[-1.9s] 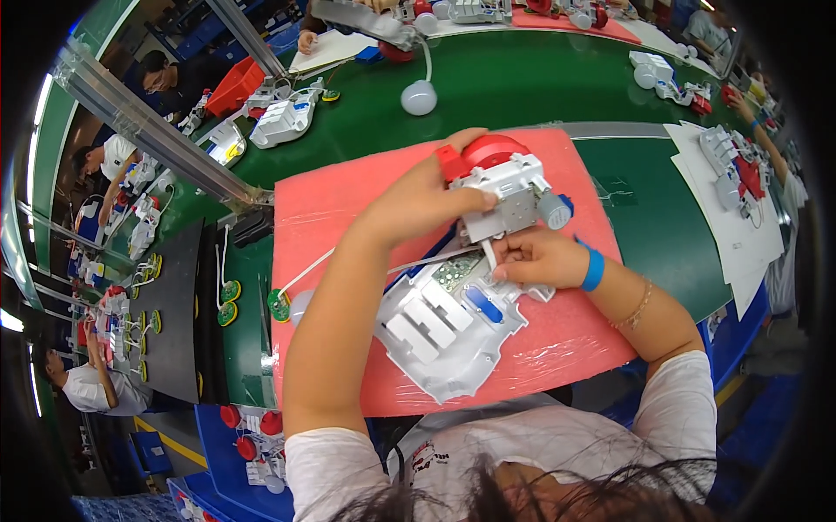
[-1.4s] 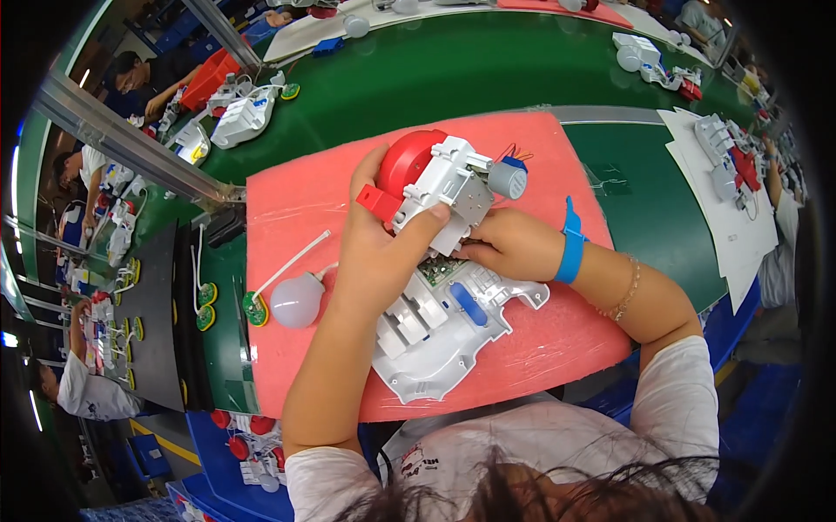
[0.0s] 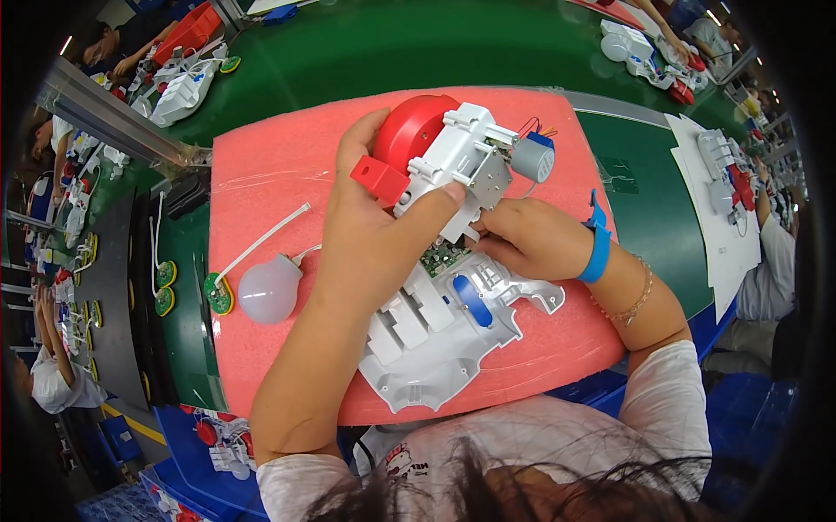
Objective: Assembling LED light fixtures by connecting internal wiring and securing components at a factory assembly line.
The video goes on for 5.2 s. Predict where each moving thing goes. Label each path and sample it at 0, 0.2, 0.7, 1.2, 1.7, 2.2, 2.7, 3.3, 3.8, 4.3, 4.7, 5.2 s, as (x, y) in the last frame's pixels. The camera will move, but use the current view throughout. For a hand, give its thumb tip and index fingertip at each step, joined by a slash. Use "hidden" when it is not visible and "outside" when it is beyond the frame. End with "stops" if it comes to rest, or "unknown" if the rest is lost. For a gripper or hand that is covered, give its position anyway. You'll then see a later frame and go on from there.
red and white motor assembly: (447, 157) (445, 154) (449, 159) (460, 167) (453, 165) (436, 170) (442, 171) (436, 168) (420, 171) (411, 171) (415, 171) (420, 177)
left hand: (457, 186)/(394, 116) (460, 185)/(396, 116) (458, 190)/(400, 116) (463, 211)/(406, 126) (461, 206)/(402, 125) (440, 210)/(392, 133) (442, 208)/(392, 122) (422, 196)/(391, 126) (411, 194)/(383, 135) (411, 185)/(379, 139) (415, 189)/(383, 137) (419, 202)/(394, 136)
right hand: (480, 250)/(478, 236) (481, 250)/(477, 234) (485, 250)/(470, 234) (502, 257)/(476, 250) (495, 261)/(484, 249) (498, 266)/(478, 250) (498, 208)/(491, 184) (476, 268)/(464, 265) (468, 257)/(464, 245) (467, 256)/(466, 242) (469, 257)/(469, 245) (501, 270)/(475, 255)

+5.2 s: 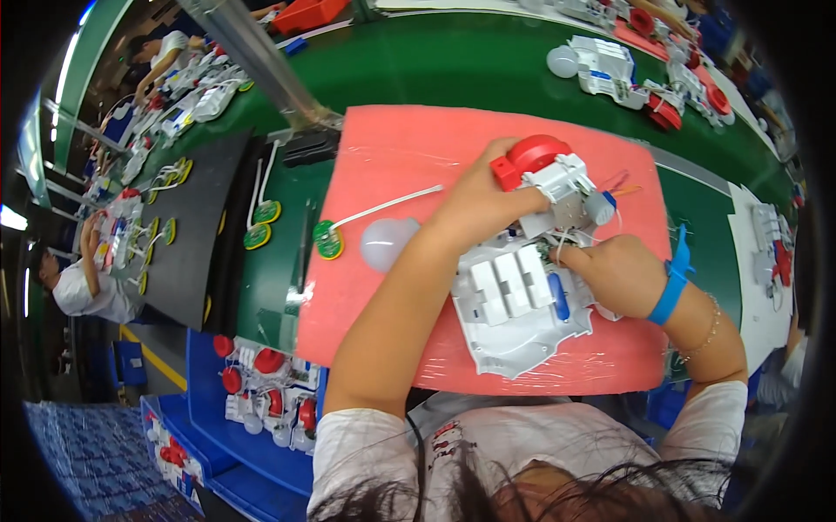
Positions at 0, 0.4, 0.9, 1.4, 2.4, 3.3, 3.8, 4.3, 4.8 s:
red and white motor assembly: (551, 183) (548, 187) (538, 188) stops
yellow-green circuit board with cable: (328, 240) (328, 240) (328, 240) (328, 240) hidden hidden (606, 281) hidden hidden
white plastic housing with blue trim: (604, 68) (604, 68) (604, 68) (604, 68) (603, 73) (692, 179) stops
white light bulb: (563, 61) (563, 61) (563, 61) (563, 61) (505, 54) (609, 106) stops
left hand: (545, 202)/(528, 149) (540, 197)/(521, 161) (518, 188)/(499, 169) (516, 185)/(497, 180) (347, 245)/(343, 215) (422, 231)/(443, 190) (589, 254)/(555, 247) (628, 236)/(558, 216) (605, 232)/(540, 202)
right hand: (585, 278)/(568, 261) (596, 284)/(567, 256) (584, 267)/(560, 251) (577, 281)/(555, 262) (614, 134)/(625, 121) (572, 291)/(578, 252) (539, 264)/(528, 254) (538, 267)/(526, 263) (533, 282)/(529, 275)

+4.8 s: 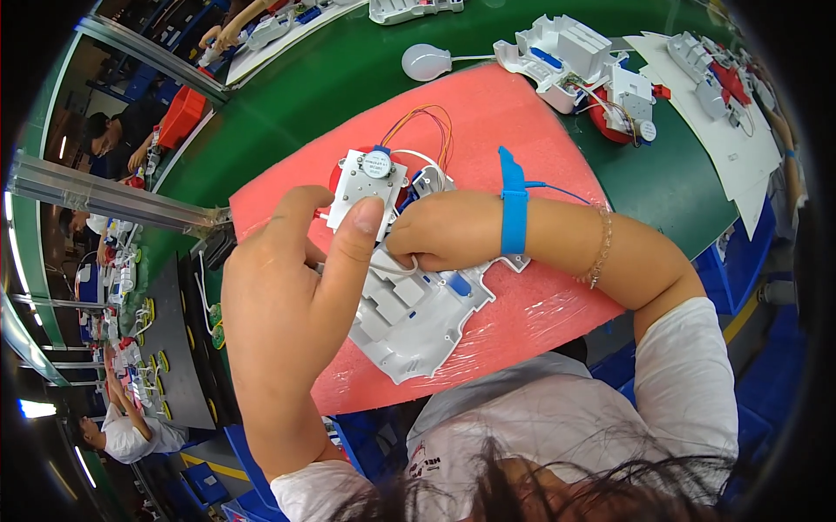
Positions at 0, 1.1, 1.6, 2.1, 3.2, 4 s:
white plastic housing with blue trim: (411, 307) (247, 239) (238, 105) (308, 74) (292, 94) (292, 94)
red and white motor assembly: (366, 187) (345, 205) (267, 114) hidden (242, 110) (242, 110)
white light bulb: hidden hidden (303, 109) (314, 116) (256, 140) (256, 140)
white plastic housing with blue trim: (405, 9) (360, 10) (353, 22) (371, 53) (360, 52) (395, 289)
red and white motor assembly: hidden outside (395, 7) (416, 21) (378, 15) (459, 234)
white light bulb: outside outside outside outside outside (473, 53)
left hand: (372, 206)/(326, 213) (205, 209)/(232, 197) (219, 98)/(228, 111) (295, 53)/(272, 73) (313, 85)/(324, 91) (369, 344)/(335, 300)
right hand: (422, 264)/(414, 261) (411, 24)/(417, 17) (401, 42)/(408, 38) (440, 51)/(441, 46) (406, 32)/(413, 33) (523, 299)/(522, 273)

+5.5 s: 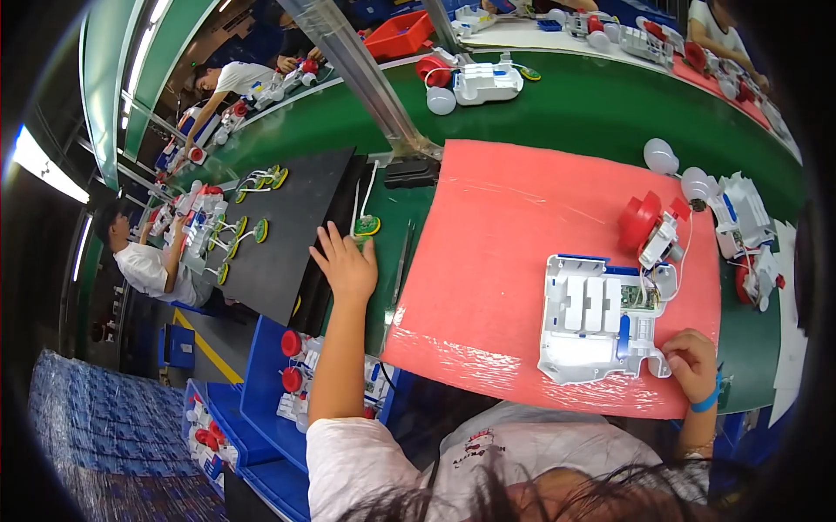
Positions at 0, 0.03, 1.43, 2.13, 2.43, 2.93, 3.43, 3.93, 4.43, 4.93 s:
white plastic housing with blue trim: (598, 320) (599, 319) (601, 330) (601, 330) (601, 330) (601, 330) (601, 330) (622, 286) (709, 58) (663, 77)
red and white motor assembly: (652, 228) (652, 228) (652, 228) (652, 228) (652, 228) (652, 228) (652, 228) (661, 210) (695, 111) (713, 113)
white light bulb: (696, 185) (696, 185) (696, 185) (696, 185) (696, 185) (696, 185) (696, 185) (696, 185) (672, 131) (662, 149)
yellow-green circuit board with cable: (363, 240) (363, 240) (653, 259) (633, 270) (625, 267) (620, 276) (601, 273) (564, 272) (720, 146) (729, 132)
left hand: (366, 241)/(345, 236) (375, 243)/(350, 239) (650, 209)/(635, 251) (627, 228)/(613, 257) (606, 216)/(606, 255) (600, 228)/(602, 261) (585, 233)/(584, 259) (538, 234)/(553, 229) (533, 239)/(539, 231) (530, 241)/(536, 235)
right hand: (668, 365)/(669, 351) (669, 362)/(670, 349) (618, 299)/(618, 295) (623, 306)/(617, 295) (624, 307)/(619, 296) (618, 304)/(617, 294) (632, 302)/(625, 294) (648, 347)/(656, 331) (718, 58)/(722, 70) (668, 99)/(675, 95)

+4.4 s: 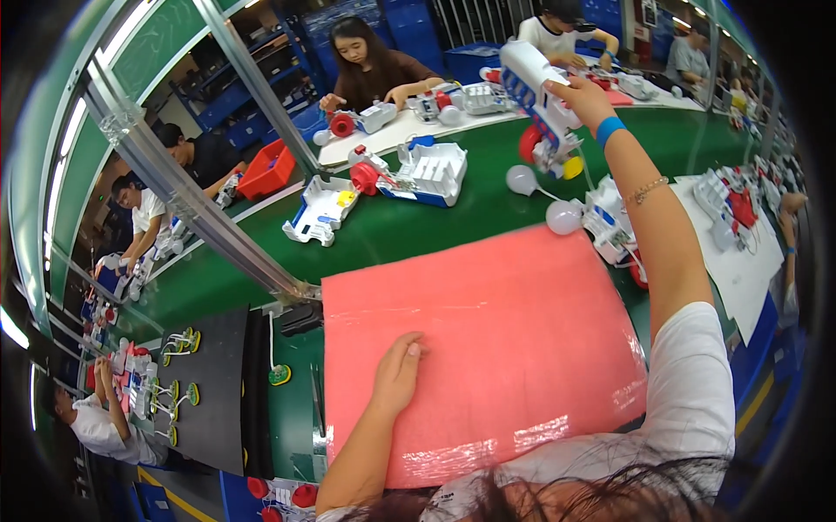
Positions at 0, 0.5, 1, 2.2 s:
white plastic housing with blue trim: (538, 89) (504, 127) (483, 155) (380, 198)
red and white motor assembly: (541, 145) (563, 131) (545, 143) (545, 143)
white light bulb: (521, 180) (512, 207) stops
yellow-green circuit board with cable: (572, 167) (582, 142) hidden hidden
left hand: (414, 346)/(419, 335) (413, 349)/(418, 339) (413, 396)/(404, 377) (134, 416)/(138, 418)
right hand: (546, 84)/(556, 90) (513, 146)/(520, 137) (470, 179)/(466, 166) (434, 427)/(422, 405)

